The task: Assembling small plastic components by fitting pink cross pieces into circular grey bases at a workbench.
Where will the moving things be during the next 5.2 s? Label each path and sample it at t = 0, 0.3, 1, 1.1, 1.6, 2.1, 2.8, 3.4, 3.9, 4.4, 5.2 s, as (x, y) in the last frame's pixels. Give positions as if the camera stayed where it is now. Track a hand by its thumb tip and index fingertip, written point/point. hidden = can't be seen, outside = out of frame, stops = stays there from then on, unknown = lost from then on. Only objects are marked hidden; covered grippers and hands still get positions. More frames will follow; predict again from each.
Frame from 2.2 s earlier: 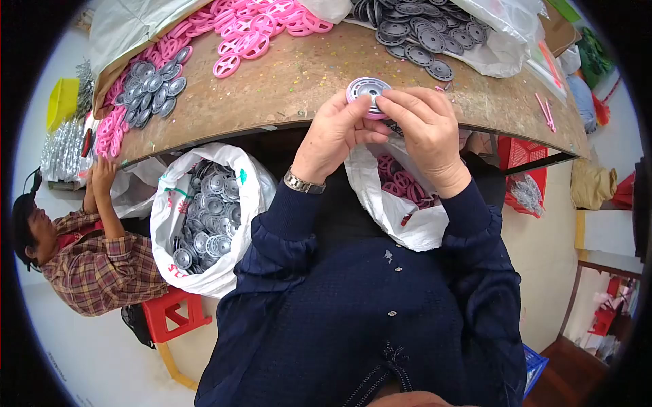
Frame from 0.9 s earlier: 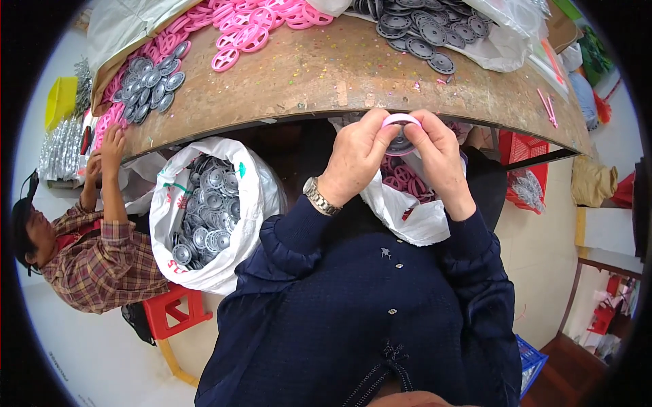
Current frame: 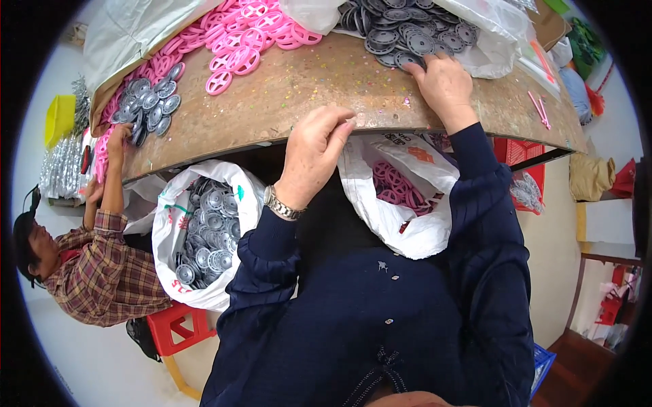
grey plastic disc: (410, 61) (405, 58) (395, 58) (395, 58) (391, 65) (396, 77) (382, 121) (386, 142) (390, 148) (401, 157) hidden
pink cross wheel: hidden hidden hidden hidden (250, 42) (344, 84) (375, 122) (382, 130) (387, 136) (399, 146) hidden
left hand: (350, 127)/(349, 118) (311, 64)/(299, 49) (313, 46)/(292, 33) (311, 45)/(289, 36) (281, 41)/(271, 42) (329, 95)/(327, 84) (361, 127)/(369, 115) (368, 134)/(373, 129) (379, 135)/(382, 130) (400, 161)/(396, 135) (345, 93)/(338, 77)
right hand: (406, 65)/(427, 63) (399, 64)/(425, 60) (390, 62)/(412, 55) (391, 61)/(410, 55) (396, 62)/(403, 66) (410, 74)/(396, 76) (389, 113)/(390, 101) (389, 143)/(386, 127) (391, 134)/(387, 129) (406, 144)/(402, 140) (449, 97)/(450, 88)

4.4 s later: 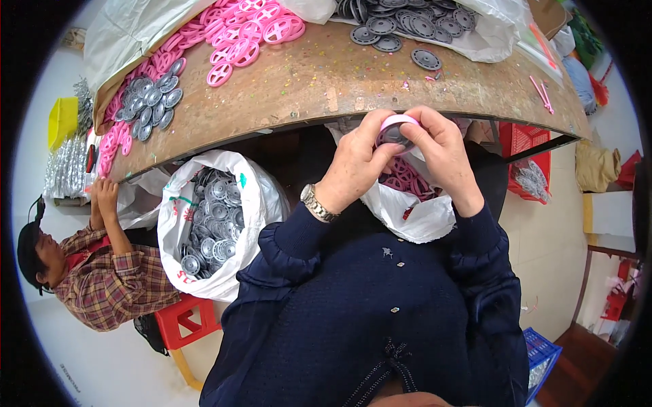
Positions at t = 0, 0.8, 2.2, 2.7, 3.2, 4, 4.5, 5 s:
grey plastic disc: (426, 60) (426, 60) (389, 70) (372, 95) (388, 102) (372, 119) (386, 128) (380, 130)
pink cross wheel: hidden hidden (344, 81) (354, 98) (368, 117) (368, 119) (386, 123) (380, 128)
left hand: (399, 144)/(395, 118) (342, 79)/(335, 64) (327, 89)/(331, 77) (354, 123)/(336, 81) (346, 113)/(362, 114) (359, 124)/(367, 116) (378, 144)/(380, 118) (373, 135)/(373, 116)
right hand: (406, 127)/(401, 124) (448, 80)/(448, 72) (405, 63)/(391, 65) (384, 86)/(380, 90) (396, 99)/(399, 96) (386, 139)/(379, 115) (394, 134)/(391, 120) (389, 132)/(385, 127)

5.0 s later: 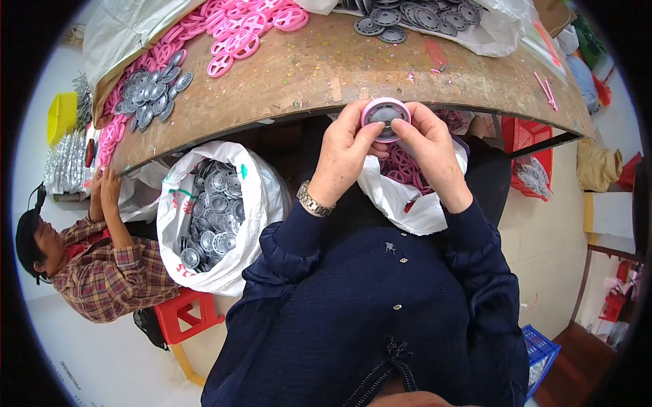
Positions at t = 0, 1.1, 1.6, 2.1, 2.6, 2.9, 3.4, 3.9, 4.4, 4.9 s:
grey plastic disc: (385, 120) (414, 162) hidden hidden hidden hidden hidden hidden hidden hidden
pink cross wheel: (385, 118) (413, 158) hidden hidden hidden hidden hidden hidden hidden hidden
grey plastic disc: (385, 17) (385, 17) (385, 17) (385, 17) (385, 17) (385, 17) (385, 27) (384, 25) (368, 69) (379, 84)
pink cross wheel: (290, 18) (290, 18) (294, 23) (297, 27) (335, 67) (341, 70) (347, 73) (345, 73) (364, 80) (374, 85)
left hand: (379, 125)/(379, 106) (380, 105)/(373, 76) (308, 16)/(279, 14) (307, 31)/(290, 15) (347, 87)/(318, 38) (353, 90)/(319, 40) (356, 90)/(325, 40) (356, 91)/(322, 38) (370, 97)/(347, 34) (367, 88)/(368, 71)
right hand: (395, 122)/(391, 117) (415, 155)/(418, 152) (416, 132)/(414, 123) (398, 27)/(400, 24) (376, 22)/(398, 13) (380, 26)/(398, 13) (384, 35)/(392, 16) (388, 27)/(402, 21) (371, 71)/(374, 63) (386, 87)/(380, 68)

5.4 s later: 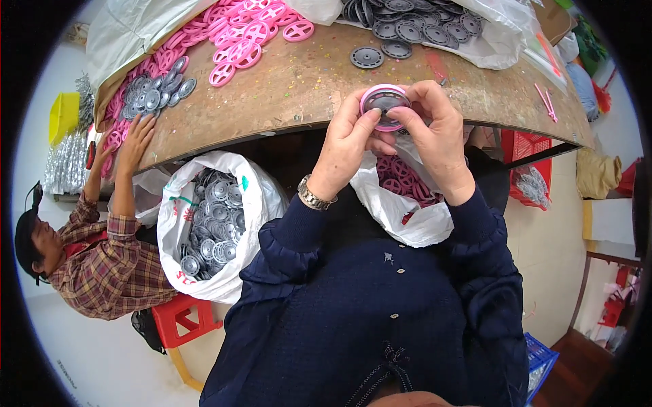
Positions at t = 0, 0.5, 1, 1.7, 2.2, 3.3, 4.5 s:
grey plastic disc: (385, 108) (389, 120) (387, 121) (418, 155) hidden hidden hidden
pink cross wheel: (385, 107) (389, 113) (388, 119) (418, 152) hidden hidden hidden
grey plastic disc: (367, 58) (367, 58) (367, 58) (367, 58) (369, 58) (394, 119) (383, 114)
pink cross wheel: (298, 31) (298, 31) (298, 31) (298, 31) (298, 31) (298, 31) (376, 117)
left hand: (375, 109)/(381, 93) (379, 115)/(384, 111) (385, 131)/(382, 104) (401, 151)/(404, 119) (381, 69)/(363, 42) (294, 39)/(292, 33) (364, 120)/(369, 103)
right hand: (395, 110)/(405, 95) (394, 123)/(392, 109) (398, 119)/(392, 110) (429, 143)/(422, 139) (422, 163)/(420, 148) (404, 124)/(410, 118) (394, 113)/(398, 111)

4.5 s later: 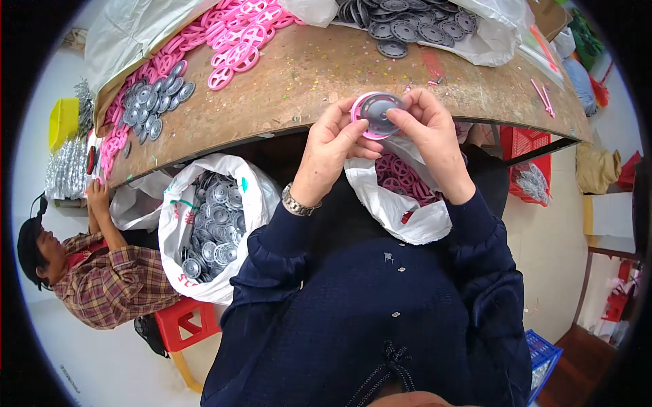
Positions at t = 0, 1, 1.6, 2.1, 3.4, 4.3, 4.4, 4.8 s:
grey plastic disc: (380, 113) (386, 137) (394, 140) (410, 190) hidden hidden hidden hidden
pink cross wheel: (374, 116) (387, 131) (395, 135) (410, 189) hidden hidden hidden hidden
grey plastic disc: (392, 49) (392, 49) (392, 49) (396, 48) (387, 81) (389, 82) (388, 82) (357, 91)
pink cross wheel: hidden hidden hidden hidden hidden (301, 76) (304, 78) (341, 98)
left hand: (361, 120)/(366, 103) (379, 124)/(384, 131) (392, 150)/(387, 129) (404, 76)/(402, 58) (255, 52)/(231, 48) (278, 75)/(300, 67) (278, 78)/(304, 70) (314, 93)/(346, 88)
right hand: (391, 112)/(395, 110) (396, 131)/(394, 123) (405, 144)/(402, 135) (436, 170)/(437, 149) (386, 80)/(398, 67) (386, 78)/(396, 65) (386, 77)/(395, 64) (366, 82)/(373, 79)

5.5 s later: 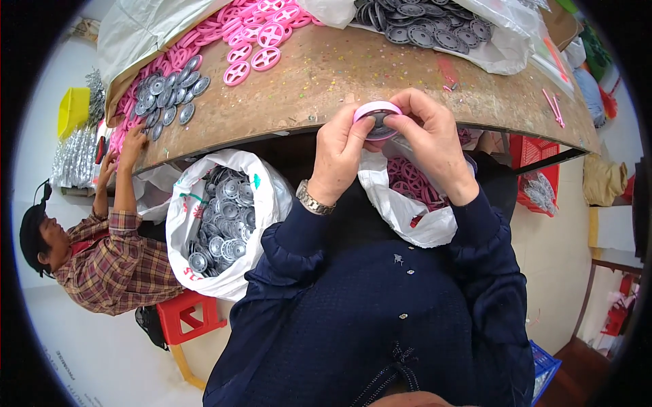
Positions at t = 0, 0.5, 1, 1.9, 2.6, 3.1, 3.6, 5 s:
grey plastic disc: (378, 124) (378, 117) (396, 130) (419, 175) stops
pink cross wheel: (377, 117) (378, 116) (396, 127) (419, 174) stops
grey plastic disc: (397, 35) (397, 35) (397, 35) (397, 35) (416, 40) (388, 93) (388, 116) (391, 122)
pink cross wheel: (265, 58) (265, 58) (265, 58) (274, 56) (353, 86) (372, 95) (386, 108) (392, 118)
left hand: (368, 119)/(377, 111) (373, 117)/(377, 106) (392, 138)/(385, 102) (287, 58)/(265, 51) (325, 79)/(355, 82) (340, 82)/(377, 86) (373, 101)/(387, 98) (390, 134)/(382, 96)
right hand: (388, 120)/(386, 110) (393, 125)/(390, 108) (410, 137)/(407, 117) (436, 94)/(434, 86) (415, 38)/(423, 27) (395, 81)/(397, 81) (396, 104)/(396, 92) (406, 128)/(402, 113)

